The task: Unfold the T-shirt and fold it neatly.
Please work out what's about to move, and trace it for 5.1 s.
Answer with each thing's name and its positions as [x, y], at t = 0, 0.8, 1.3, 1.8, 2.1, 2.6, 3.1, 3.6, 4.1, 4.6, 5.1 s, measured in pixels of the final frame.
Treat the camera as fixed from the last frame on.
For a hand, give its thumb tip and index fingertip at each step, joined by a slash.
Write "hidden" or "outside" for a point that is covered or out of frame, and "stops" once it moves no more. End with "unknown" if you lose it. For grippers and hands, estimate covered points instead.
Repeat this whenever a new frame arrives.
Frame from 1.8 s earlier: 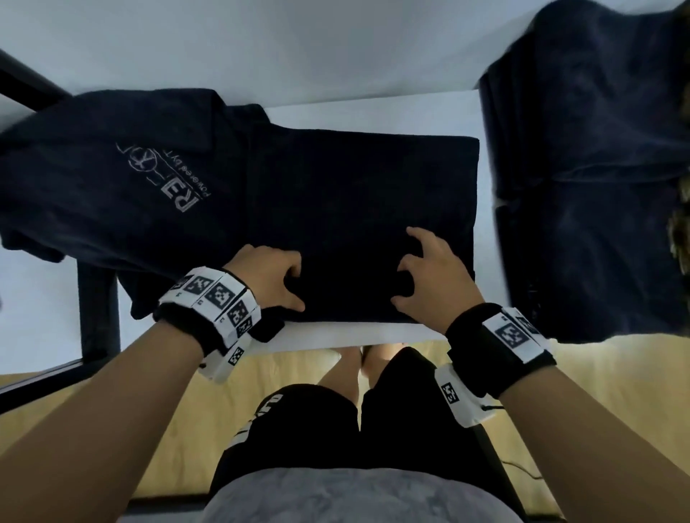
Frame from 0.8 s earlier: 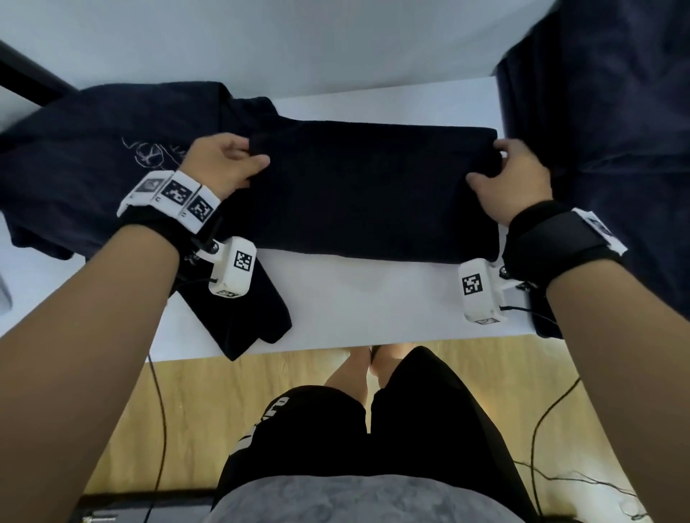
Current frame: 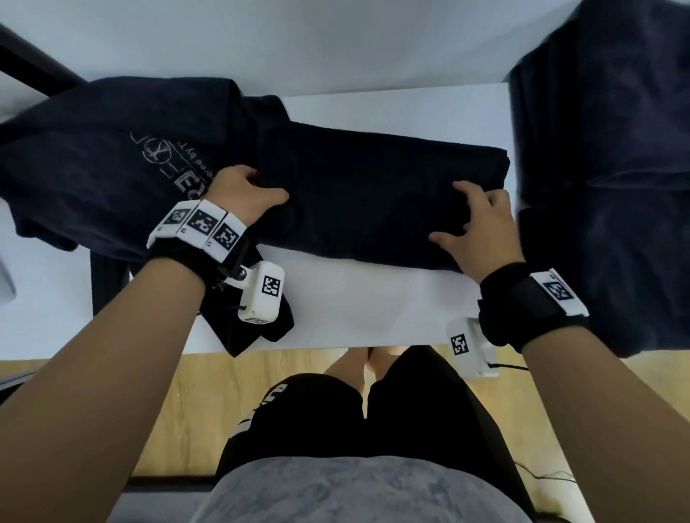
dark navy towel: [372, 197] [364, 250] [373, 266] [420, 277] [653, 166] [671, 69] [678, 72] outside stops
dark navy towel with REFORM logo: [119, 160] [119, 160] [119, 160] [119, 160] [119, 160] [119, 160] [119, 160] [125, 173] [84, 174] hidden hidden
left hand: [287, 190]/[271, 178] [407, 287]/[405, 249] [342, 261]/[317, 243] [387, 260]/[382, 254] [623, 149]/[597, 112] outside [622, 57]/[581, 5] [234, 285]/[215, 269] [215, 223]/[212, 223] [16, 151]/[9, 155] [85, 166]/[122, 157]
right hand: [432, 234]/[455, 183] [396, 245]/[391, 273] [416, 261]/[433, 256] [447, 262]/[468, 254] outside outside outside [344, 241]/[327, 237] [307, 256]/[296, 255] outside unknown

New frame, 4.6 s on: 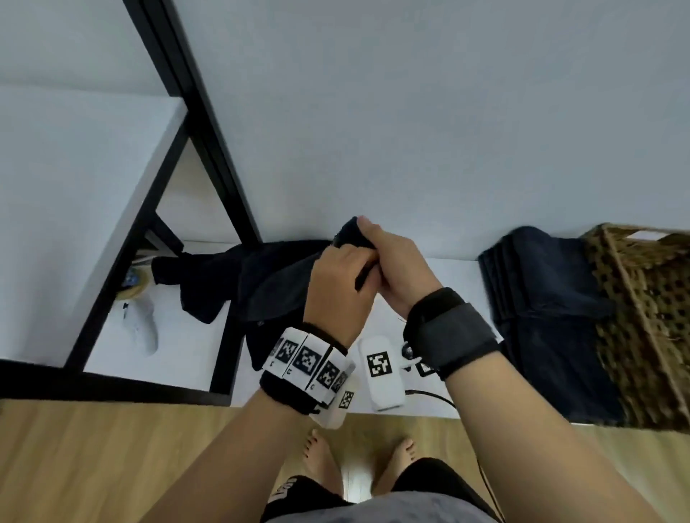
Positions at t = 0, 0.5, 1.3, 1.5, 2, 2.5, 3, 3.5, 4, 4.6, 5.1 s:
dark navy towel with REFORM logo: [307, 275] [428, 266] [501, 407] [475, 415] [430, 360] [415, 360] [411, 360] [415, 359] [416, 348] [413, 336] [412, 334]
left hand: [373, 267]/[374, 268] [339, 273]/[338, 272] [413, 352]/[403, 333] [391, 357]/[410, 357] [384, 314]/[386, 303] [360, 328]/[382, 313] [355, 304]/[369, 303] [396, 349]/[386, 315] [397, 371]/[388, 315] [393, 332]/[384, 289] [381, 347]/[390, 332]
right hand: [358, 224]/[343, 241] [531, 238]/[512, 202] [650, 382]/[657, 360] [584, 393]/[570, 389] [502, 338]/[495, 323] [478, 345]/[462, 331] [442, 345]/[450, 321] [431, 377]/[442, 341] [426, 359]/[440, 320] [449, 338]/[452, 320] [477, 431]/[482, 438]

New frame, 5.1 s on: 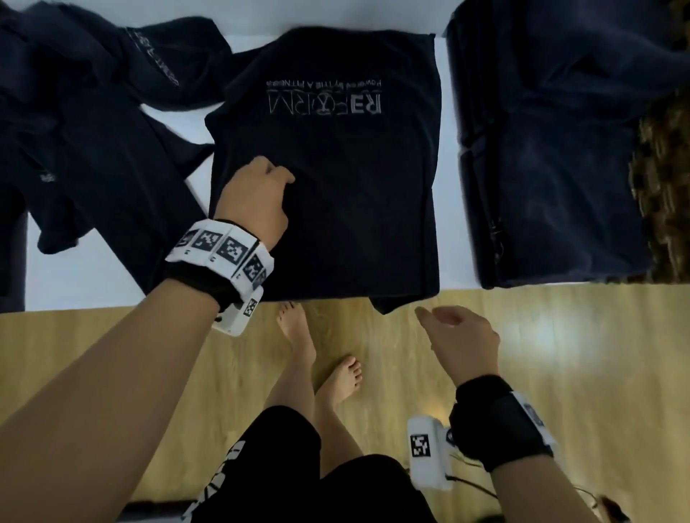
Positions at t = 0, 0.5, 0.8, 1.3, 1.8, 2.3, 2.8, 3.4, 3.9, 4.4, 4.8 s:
dark navy towel with REFORM logo: [329, 178] [324, 194] [324, 203] [329, 215] [325, 184] [326, 187] [326, 195] [321, 143] [314, 110] [330, 130] [320, 128]
left hand: [269, 199]/[287, 175] [222, 327]/[220, 312] [250, 299]/[243, 314] [166, 267]/[168, 267] [187, 155]/[180, 145] [216, 289]/[204, 304] [239, 319]/[237, 323] [169, 232]/[160, 171] [188, 36]/[166, 72] [244, 59]/[238, 67] [206, 42]/[200, 42]
right hand: [419, 307]/[428, 313] [422, 298]/[416, 316] [431, 314]/[419, 310] [478, 251]/[483, 214] [446, 152]/[450, 124] [422, 279]/[433, 302] [412, 305]/[420, 316] [465, 160]/[455, 142] [434, 18]/[429, 48] [425, 22]/[431, 40] [413, 38]/[422, 41]

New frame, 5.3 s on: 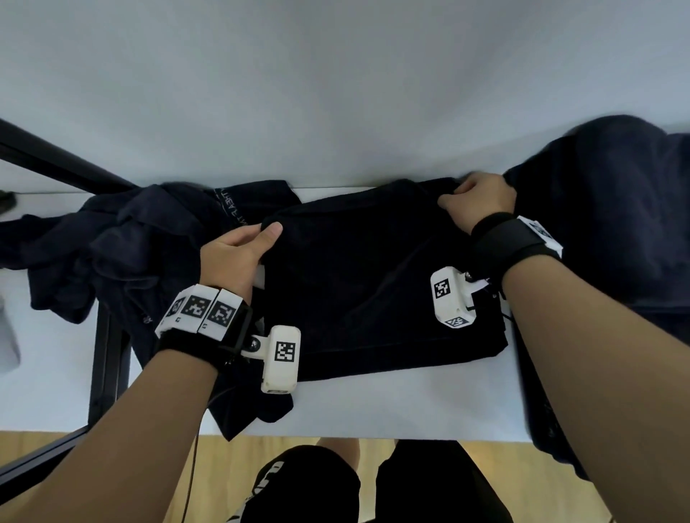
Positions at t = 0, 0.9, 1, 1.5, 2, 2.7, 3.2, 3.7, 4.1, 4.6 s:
dark navy towel with REFORM logo: [372, 280] [382, 347] [382, 360] hidden hidden [376, 458] [383, 377] [367, 357] [371, 317] [375, 318]
left hand: [280, 225]/[275, 225] [211, 265]/[204, 269] [200, 267]/[190, 275] unknown
right hand: [445, 198]/[449, 196] [612, 281]/[629, 318] [636, 291]/[652, 333] unknown

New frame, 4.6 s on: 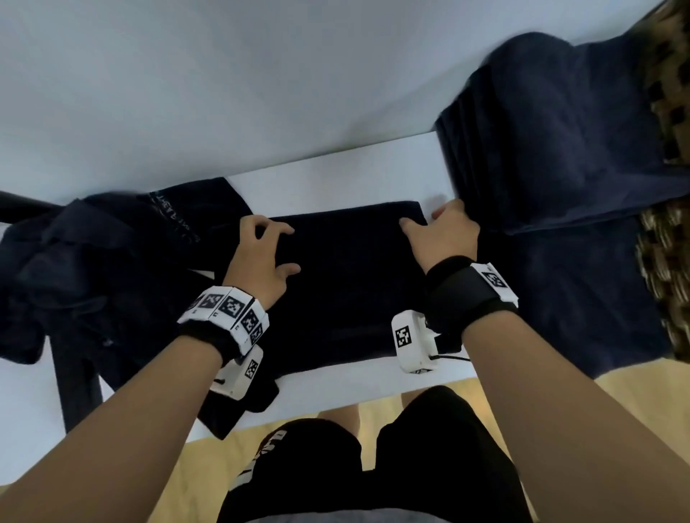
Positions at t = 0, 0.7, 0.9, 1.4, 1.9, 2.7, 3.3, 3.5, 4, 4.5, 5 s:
dark navy towel with REFORM logo: [340, 289] [349, 285] [348, 284] [331, 284] [327, 290] [323, 267] [324, 318] [318, 325] [321, 331] [334, 318] [511, 328]
left hand: [295, 267]/[291, 234] [292, 268]/[290, 235] [293, 269]/[288, 236] [235, 248]/[231, 231] [246, 315]/[232, 309] [226, 248]/[196, 241] [271, 309]/[256, 290] [328, 323]/[313, 298] [281, 331]/[290, 321] [309, 318]/[282, 308] [466, 319]/[441, 299]
right hand: [406, 217]/[436, 215] [417, 217]/[416, 188] [429, 228]/[430, 191] [419, 240]/[417, 212] [394, 283]/[404, 279] [408, 235]/[424, 199] [361, 305]/[368, 256] [337, 286]/[321, 303] [350, 306]/[346, 299] [357, 304]/[382, 287] [548, 292]/[574, 267]

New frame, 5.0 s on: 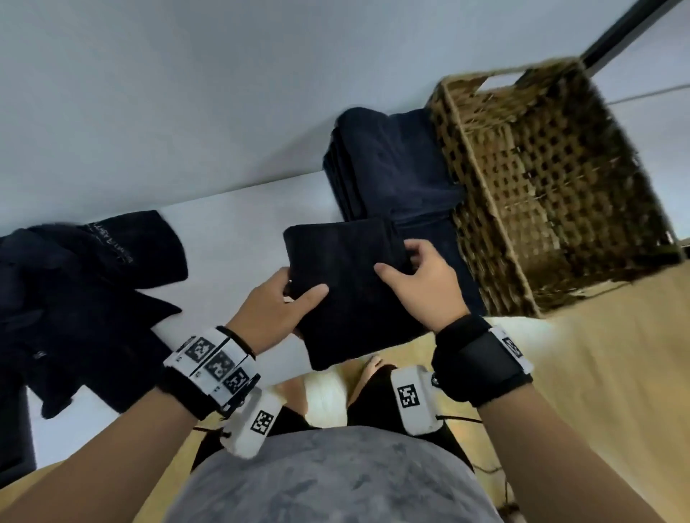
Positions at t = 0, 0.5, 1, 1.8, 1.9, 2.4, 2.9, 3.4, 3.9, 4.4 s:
dark navy towel with REFORM logo: [354, 289] [429, 281] [438, 282] [424, 284] stops
dark navy towel with white print: [92, 340] [92, 340] [92, 340] [121, 326] [117, 325] [48, 248] [106, 277] [209, 405] [251, 371] [248, 314]
left hand: [322, 285]/[312, 277] [414, 278]/[378, 253] [388, 267]/[373, 242] [164, 382]/[153, 382] [152, 366]/[137, 370] unknown
right hand: [375, 263]/[394, 248] [462, 272]/[465, 236] [424, 270]/[420, 240] [187, 335]/[184, 331] [178, 331]/[174, 327] outside [409, 358]/[381, 380] [555, 459]/[497, 427] [367, 338]/[355, 325] [324, 233]/[322, 253]

